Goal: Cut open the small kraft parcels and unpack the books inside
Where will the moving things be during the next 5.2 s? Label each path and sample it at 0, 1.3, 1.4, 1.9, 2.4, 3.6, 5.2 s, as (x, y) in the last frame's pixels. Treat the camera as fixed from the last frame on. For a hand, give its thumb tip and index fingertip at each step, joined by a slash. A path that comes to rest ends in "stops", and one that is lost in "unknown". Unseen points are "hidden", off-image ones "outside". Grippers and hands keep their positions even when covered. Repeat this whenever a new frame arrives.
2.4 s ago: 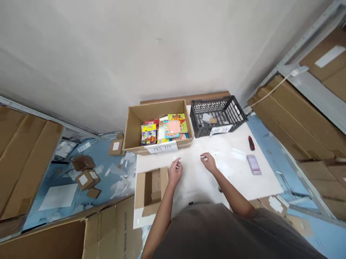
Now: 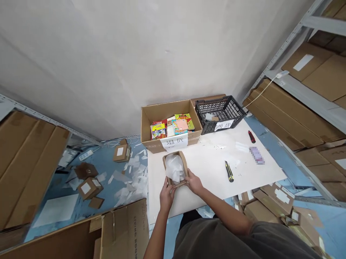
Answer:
small open cardboard box: (176, 169) outside outside hidden hidden hidden hidden
taped kraft parcel with white label: hidden hidden hidden hidden hidden (113, 236) outside
left hand: (174, 188)/(176, 187) (313, 213)/(319, 206) (301, 207)/(304, 199) (245, 204)/(244, 192) outside (124, 242)/(111, 241) outside
right hand: (186, 185)/(185, 182) outside (340, 223)/outside (273, 190)/(273, 178) outside/(150, 257) (120, 229)/(105, 233) outside

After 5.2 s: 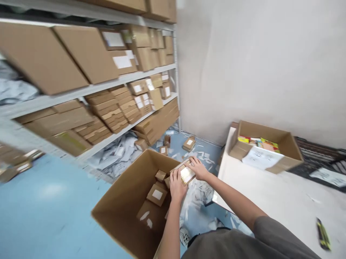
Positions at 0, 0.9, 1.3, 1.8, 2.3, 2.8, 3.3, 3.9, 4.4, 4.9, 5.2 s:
taped kraft parcel with white label: (186, 173) (269, 189) (272, 187) (279, 185) (280, 182) (275, 191) (282, 187) (281, 182) (276, 190) (271, 188) (272, 189)
yellow and black utility knife: (323, 235) (323, 235) (323, 235) (323, 235) (323, 235) (323, 235) (323, 235) (323, 235) (323, 235) (323, 235) (317, 221)
left hand: (185, 183)/(180, 168) (260, 200)/(260, 183) (268, 201)/(269, 189) (277, 185)/(268, 171) (280, 190)/(274, 177) (271, 187)/(268, 178) (277, 192)/(270, 180) (280, 193)/(276, 180) (271, 188)/(264, 177) (266, 194)/(265, 175) (266, 194)/(266, 175)
right hand: (197, 175)/(184, 163) (271, 201)/(276, 189) (275, 207)/(277, 191) (288, 183)/(287, 179) (286, 198)/(286, 185) (284, 192)/(282, 185) (291, 196)/(288, 187) (290, 200)/(285, 186) (282, 190)/(280, 183) (317, 215)/(315, 206) (322, 228)/(323, 222)

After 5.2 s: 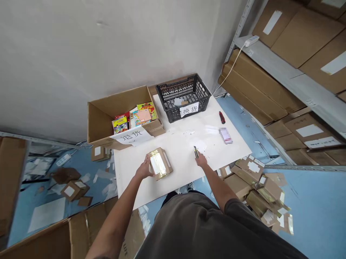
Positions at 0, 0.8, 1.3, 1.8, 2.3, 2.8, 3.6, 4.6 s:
yellow and black utility knife: (196, 153) (159, 158) (157, 158) (158, 161) (175, 182) (179, 162) (175, 164) (177, 169)
left hand: (154, 176)/(150, 155) (157, 178)/(152, 156) (160, 177)/(153, 156) (158, 176)/(153, 156) (159, 175)/(153, 156) (165, 177)/(168, 164) (163, 176)/(162, 162) (164, 165)/(160, 156)
right hand: (196, 158)/(198, 152) (159, 161)/(157, 154) (159, 167)/(157, 154) (158, 172)/(159, 158) (174, 187)/(171, 178) (172, 166)/(181, 155) (174, 167)/(176, 167) (175, 168)/(177, 170)

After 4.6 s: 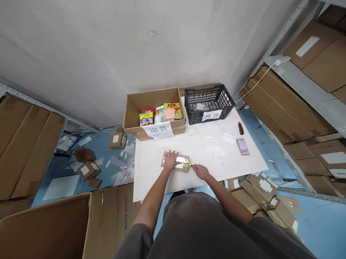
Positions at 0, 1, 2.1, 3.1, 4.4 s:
taped kraft parcel with white label: (176, 161) (174, 160) (168, 163) stops
yellow and black utility knife: (194, 167) (190, 162) (184, 156) (186, 165) (193, 171)
left hand: (181, 161)/(178, 152) (177, 158)/(173, 152) (172, 172)/(174, 165) (171, 174)/(173, 163) (175, 169)/(175, 159)
right hand: (193, 166)/(193, 169) (185, 163)/(190, 163) (178, 160)/(184, 157) (183, 166)/(187, 169) (191, 168)/(194, 175)

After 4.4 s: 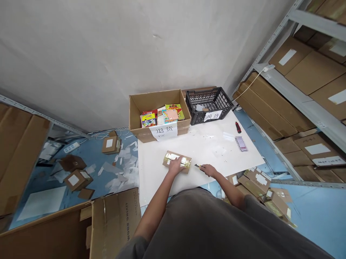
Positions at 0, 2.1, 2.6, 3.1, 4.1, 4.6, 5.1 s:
taped kraft parcel with white label: (177, 162) (182, 161) (182, 160) (182, 158) (183, 158) stops
yellow and black utility knife: (201, 168) (192, 168) (196, 164) (190, 166) (182, 150) (183, 152) (198, 174)
left hand: (184, 168)/(183, 158) (182, 167)/(174, 159) unknown
right hand: (199, 166)/(202, 172) (189, 165)/(187, 162) (191, 162)/(191, 158) (187, 163)/(186, 159) (182, 154)/(182, 148) (178, 158)/(181, 148) (187, 172)/(189, 165)

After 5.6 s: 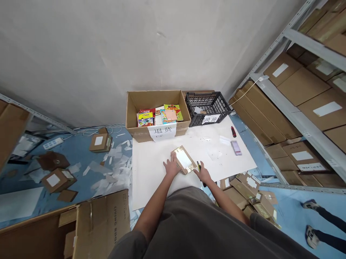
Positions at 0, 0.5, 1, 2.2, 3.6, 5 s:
yellow and black utility knife: (201, 173) (198, 165) (194, 162) (201, 175) (194, 167) (199, 170)
left hand: (183, 168)/(176, 153) (187, 170)/(189, 161) (183, 169)/(185, 163) (183, 165)/(182, 156) (182, 161)/(177, 155) (185, 172)/(184, 163)
right hand: (194, 171)/(199, 163) (193, 160)/(197, 158) (188, 160)/(191, 155) (195, 170)/(197, 173) (187, 163)/(191, 160) (193, 168)/(194, 170)

